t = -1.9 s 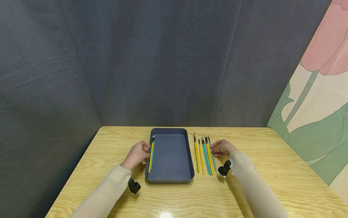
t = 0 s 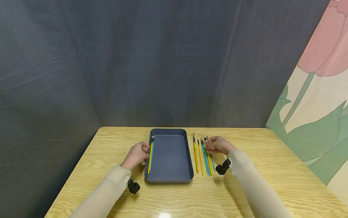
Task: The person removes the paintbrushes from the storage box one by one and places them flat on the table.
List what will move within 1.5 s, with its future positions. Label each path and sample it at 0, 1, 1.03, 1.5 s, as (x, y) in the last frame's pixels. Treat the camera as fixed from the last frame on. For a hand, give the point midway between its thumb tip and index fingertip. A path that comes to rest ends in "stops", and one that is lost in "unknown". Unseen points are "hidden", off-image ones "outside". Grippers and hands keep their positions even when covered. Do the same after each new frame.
right hand: (209, 145) (181, 134) (180, 134) (166, 133)

